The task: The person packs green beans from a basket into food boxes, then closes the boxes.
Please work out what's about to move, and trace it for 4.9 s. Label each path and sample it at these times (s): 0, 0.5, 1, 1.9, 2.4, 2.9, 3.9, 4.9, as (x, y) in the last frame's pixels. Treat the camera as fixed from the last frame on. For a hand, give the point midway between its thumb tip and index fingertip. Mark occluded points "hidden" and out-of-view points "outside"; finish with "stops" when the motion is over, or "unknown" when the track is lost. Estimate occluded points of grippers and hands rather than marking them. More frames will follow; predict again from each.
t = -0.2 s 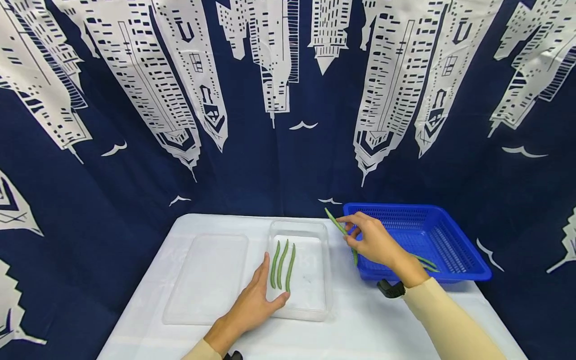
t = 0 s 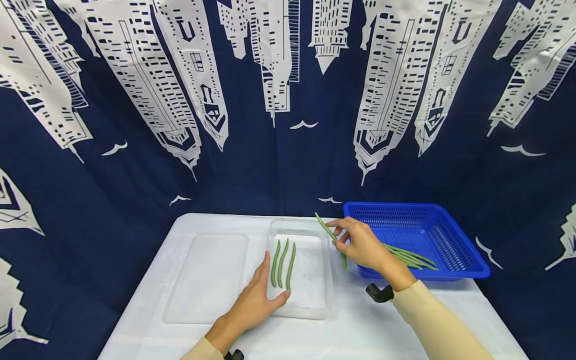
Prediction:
green bean: (334, 237) (313, 250) (306, 254) (298, 270) stops
right hand: (337, 234) (316, 245) (309, 250) (312, 252) (328, 238) (354, 230) (390, 243) (389, 248)

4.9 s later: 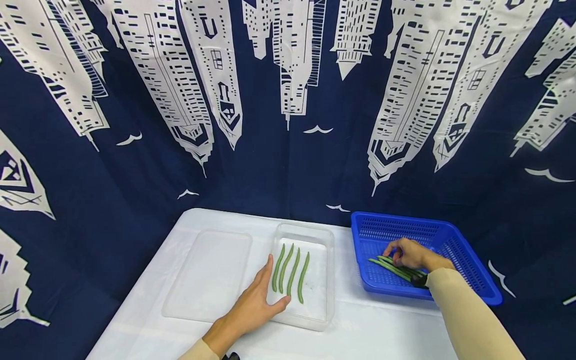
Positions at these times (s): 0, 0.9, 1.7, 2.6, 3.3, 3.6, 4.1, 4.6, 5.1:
green bean: (400, 267) (400, 256) (393, 246) (369, 241) (337, 254) (329, 260) (323, 273) (323, 276) (314, 286)
right hand: (397, 262) (397, 247) (388, 236) (365, 228) (337, 239) (329, 243) (325, 251) (326, 253) (331, 252)

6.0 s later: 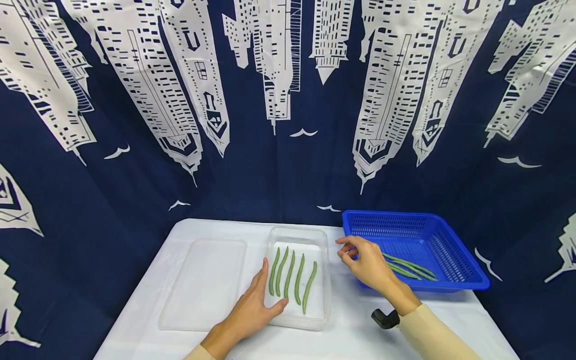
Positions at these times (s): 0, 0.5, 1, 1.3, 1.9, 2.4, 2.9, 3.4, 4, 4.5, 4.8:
green bean: (406, 265) (406, 265) (406, 265) (406, 265) (406, 265) (401, 261) (397, 245) (385, 238) (361, 248) (341, 257) (333, 261)
right hand: (344, 248) (370, 236) (382, 243) (392, 252) (402, 259) (404, 259) (397, 241) (381, 232) (361, 239) (342, 246) (335, 248)

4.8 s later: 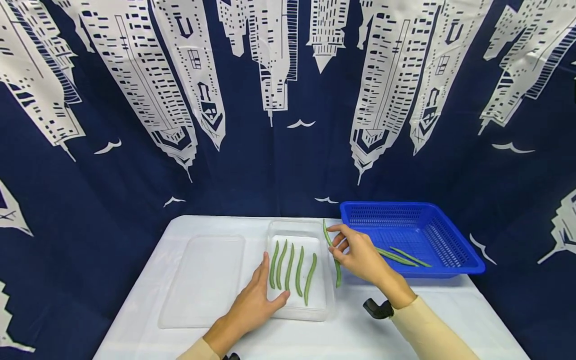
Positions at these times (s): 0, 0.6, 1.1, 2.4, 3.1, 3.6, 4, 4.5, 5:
green bean: (335, 252) (323, 262) (323, 266) (313, 277) stops
right hand: (335, 240) (324, 248) (323, 251) (342, 234) (368, 218) (382, 228) (394, 241) (400, 250) (400, 247)

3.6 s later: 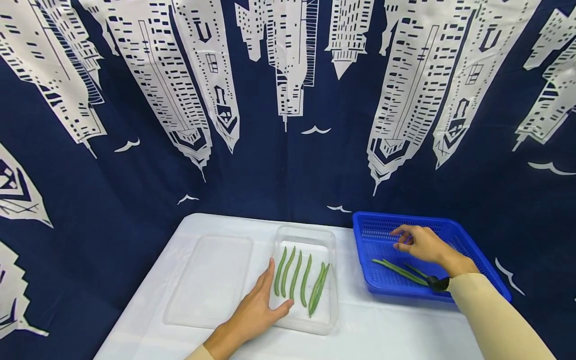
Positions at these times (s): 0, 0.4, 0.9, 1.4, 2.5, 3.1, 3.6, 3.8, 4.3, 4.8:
green bean: (423, 275) (423, 275) (423, 275) (419, 271) (401, 254) (386, 246) (374, 241) (368, 241) (351, 248) (335, 259)
right hand: (398, 242) (410, 257) (416, 267) (416, 263) (397, 237) (388, 222) (383, 217) (377, 216) (361, 223) (341, 232)

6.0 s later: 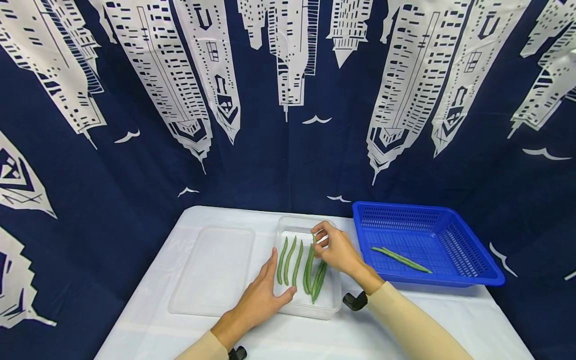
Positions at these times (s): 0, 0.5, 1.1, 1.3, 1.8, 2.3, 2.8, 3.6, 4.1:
right hand: (320, 240) (323, 241) (325, 243) (327, 243) (330, 240) (351, 232) (383, 230) (400, 253) (403, 253)

